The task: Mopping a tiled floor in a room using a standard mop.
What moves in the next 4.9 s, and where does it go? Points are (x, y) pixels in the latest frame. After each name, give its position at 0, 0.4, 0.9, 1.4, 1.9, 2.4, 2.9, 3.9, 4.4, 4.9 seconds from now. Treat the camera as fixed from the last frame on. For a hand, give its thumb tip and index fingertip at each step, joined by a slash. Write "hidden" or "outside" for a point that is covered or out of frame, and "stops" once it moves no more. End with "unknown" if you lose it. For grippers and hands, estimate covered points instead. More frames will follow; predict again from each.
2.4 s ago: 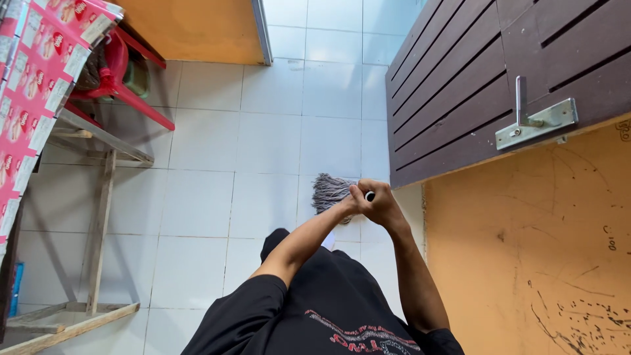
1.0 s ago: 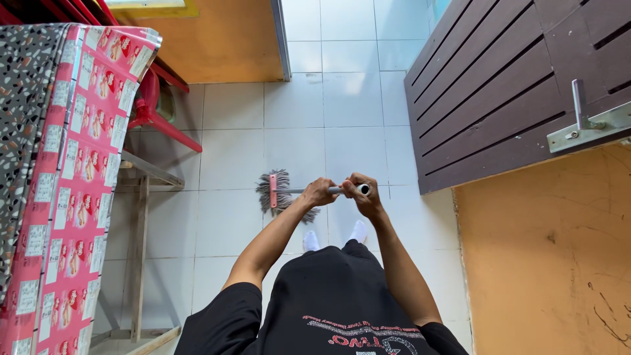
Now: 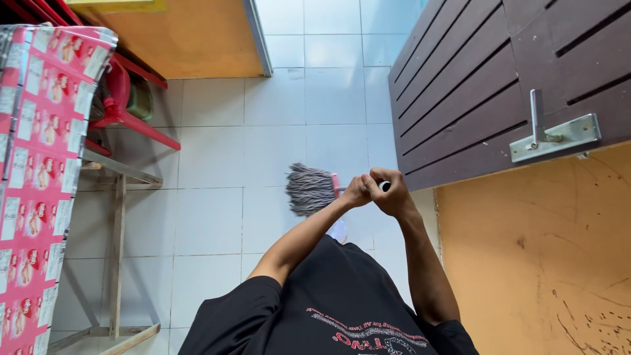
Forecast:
grey string mop with pink clamp: (328, 188) (359, 172) (330, 167) (267, 164) (225, 159) (284, 154) (364, 143) (280, 123) (258, 122) (312, 120)
left hand: (378, 190)/(378, 184) (394, 186)/(395, 180) (362, 180)/(364, 177) (323, 170)/(319, 171) (297, 168)/(298, 166) (352, 159)/(353, 157) (398, 160)/(398, 153) (336, 138)/(339, 136) (322, 138)/(324, 138) (361, 136)/(360, 133)
right hand: (365, 176)/(373, 188) (366, 166)/(375, 173) (353, 163)/(361, 173) (315, 152)/(322, 163) (301, 150)/(310, 164) (355, 133)/(361, 148) (379, 130)/(386, 139) (341, 109)/(344, 121) (331, 110)/(337, 125) (358, 97)/(366, 110)

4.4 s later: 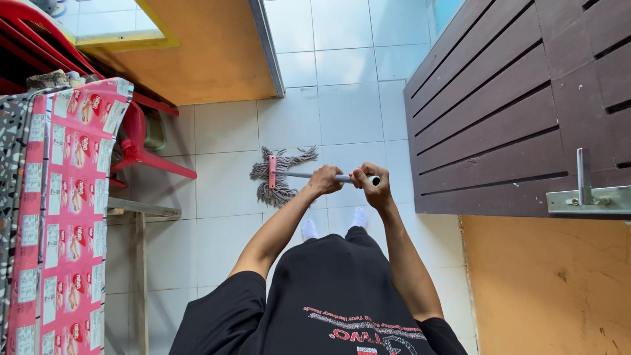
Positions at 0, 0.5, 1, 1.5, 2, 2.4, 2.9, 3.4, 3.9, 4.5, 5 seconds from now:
grey string mop with pink clamp: (278, 173) (332, 168) (383, 147) (400, 143) (387, 145) (349, 143) (303, 123) (317, 106) (376, 104) (405, 102) (355, 101)
left hand: (340, 181)/(342, 180) (380, 177)/(379, 174) (415, 165)/(414, 162) (428, 166)/(423, 164) (420, 172)/(416, 169) (386, 166)/(387, 163) (356, 148)/(357, 145) (365, 129)/(360, 130) (403, 131)/(400, 129) (417, 141)/(411, 140) (384, 136)/(387, 131)
right hand: (355, 169)/(361, 183) (383, 156)/(391, 169) (397, 140)/(404, 150) (415, 134)/(418, 144) (418, 146)/(425, 158) (392, 145)/(397, 156) (372, 124)/(372, 136) (381, 99)/(386, 113) (405, 91)/(412, 100) (413, 109)/(420, 114) (398, 104)/(400, 113)

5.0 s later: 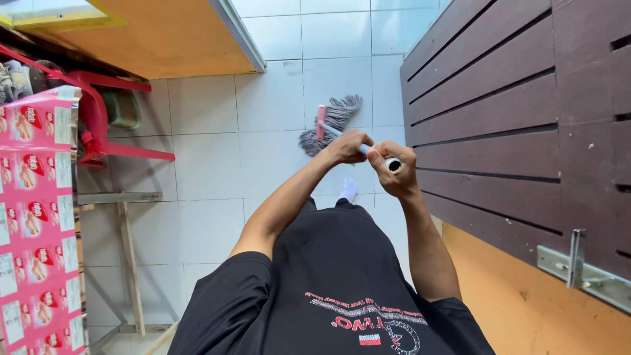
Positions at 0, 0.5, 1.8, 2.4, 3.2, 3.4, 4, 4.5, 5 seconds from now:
grey string mop with pink clamp: (324, 125) (250, 92) (401, 94) (295, 77) (273, 70) (315, 71) (392, 67) (350, 53) (304, 46)
left hand: (366, 156)/(370, 148) (323, 116)/(315, 120) (423, 126)/(402, 130) (347, 115)/(349, 113) (344, 90)/(334, 98) (373, 95)/(372, 91) (415, 105)/(411, 101) (387, 93)/(388, 91) (359, 78)/(351, 82)
right hand: (370, 151)/(374, 159) (324, 108)/(330, 124) (401, 117)/(405, 120) (353, 88)/(357, 104) (339, 66)/(345, 83) (368, 58)/(379, 74) (410, 60)/(413, 69) (405, 55)/(407, 69) (373, 44)/(374, 59)

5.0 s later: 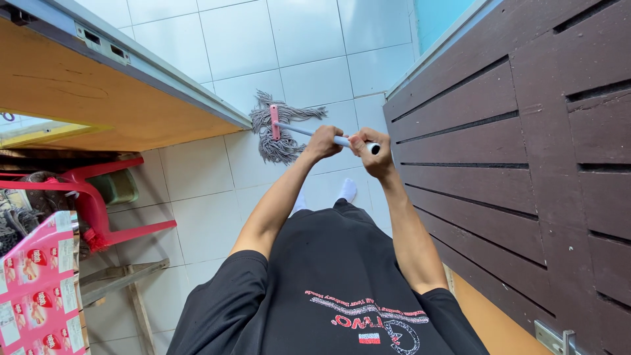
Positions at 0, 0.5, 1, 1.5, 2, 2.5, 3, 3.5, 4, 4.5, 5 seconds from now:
grey string mop with pink clamp: (280, 125) (342, 107) (347, 138) (308, 188) (327, 192) (394, 182) (332, 195) (271, 195) (313, 204) (371, 204) (303, 215)
left hand: (345, 138)/(338, 142) (396, 129)/(394, 124) (396, 158)/(399, 149) (371, 193)/(372, 190) (395, 190)/(392, 190) (429, 184)/(429, 177) (394, 195)/(394, 191) (348, 196)/(348, 195) (382, 201)/(383, 196) (416, 207)/(413, 200) (370, 211)/(371, 206)
right hand: (352, 136)/(356, 149) (384, 124)/(393, 135) (391, 159)/(400, 168) (394, 207)/(399, 217) (419, 212)/(427, 228) (419, 212)/(420, 216) (408, 221)/(411, 229) (365, 226)/(373, 237) (386, 231)/(395, 241) (402, 242)/(411, 248) (382, 251)/(382, 253)

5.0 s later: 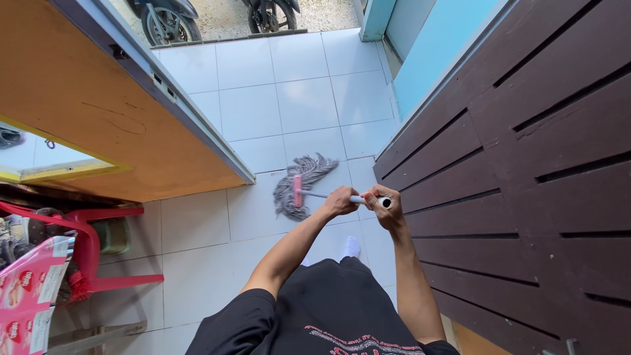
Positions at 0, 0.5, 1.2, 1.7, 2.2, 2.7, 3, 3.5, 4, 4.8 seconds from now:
grey string mop with pink clamp: (302, 191) (248, 203) (345, 223) (368, 225) (311, 230) (234, 241) (235, 240) (287, 236) (374, 234) (312, 250)
left hand: (356, 204)/(357, 202) (321, 209)/(321, 209) (393, 227)/(392, 222) (407, 236)/(403, 232) (363, 232)/(363, 228) (308, 232)/(308, 231) (307, 232)/(307, 231) (359, 232)/(359, 230) (412, 241)/(411, 237) (360, 253)/(359, 249)
right hand: (366, 193)/(366, 202) (332, 198)/(341, 212) (396, 226)/(405, 237) (404, 235)/(412, 245) (364, 236)/(372, 245) (314, 232)/(323, 244) (311, 231)/(319, 245) (370, 229)/(376, 244) (403, 241)/(412, 251) (351, 264)/(359, 272)

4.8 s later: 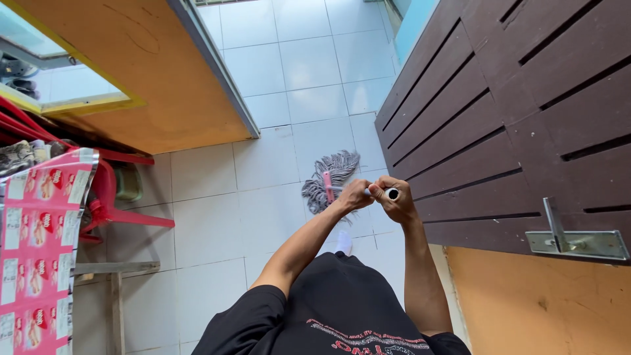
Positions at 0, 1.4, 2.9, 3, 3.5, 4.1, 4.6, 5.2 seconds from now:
grey string mop with pink clamp: (329, 186) (299, 229) (305, 238) (287, 240) (242, 262) (313, 273) (386, 255) (350, 273)
left hand: (373, 196)/(372, 193) (363, 221)/(361, 224) (357, 239)/(357, 236) (344, 244)/(345, 240) (312, 251)/(311, 251) (370, 256)/(369, 255) (427, 253)/(423, 241) (395, 268)/(390, 264)
right hand: (371, 186)/(378, 197) (373, 223)/(380, 235) (356, 245)/(363, 253) (346, 247)/(347, 253) (316, 258)/(325, 270) (375, 265)/(387, 278) (406, 259)/(420, 266) (398, 285)/(406, 289)

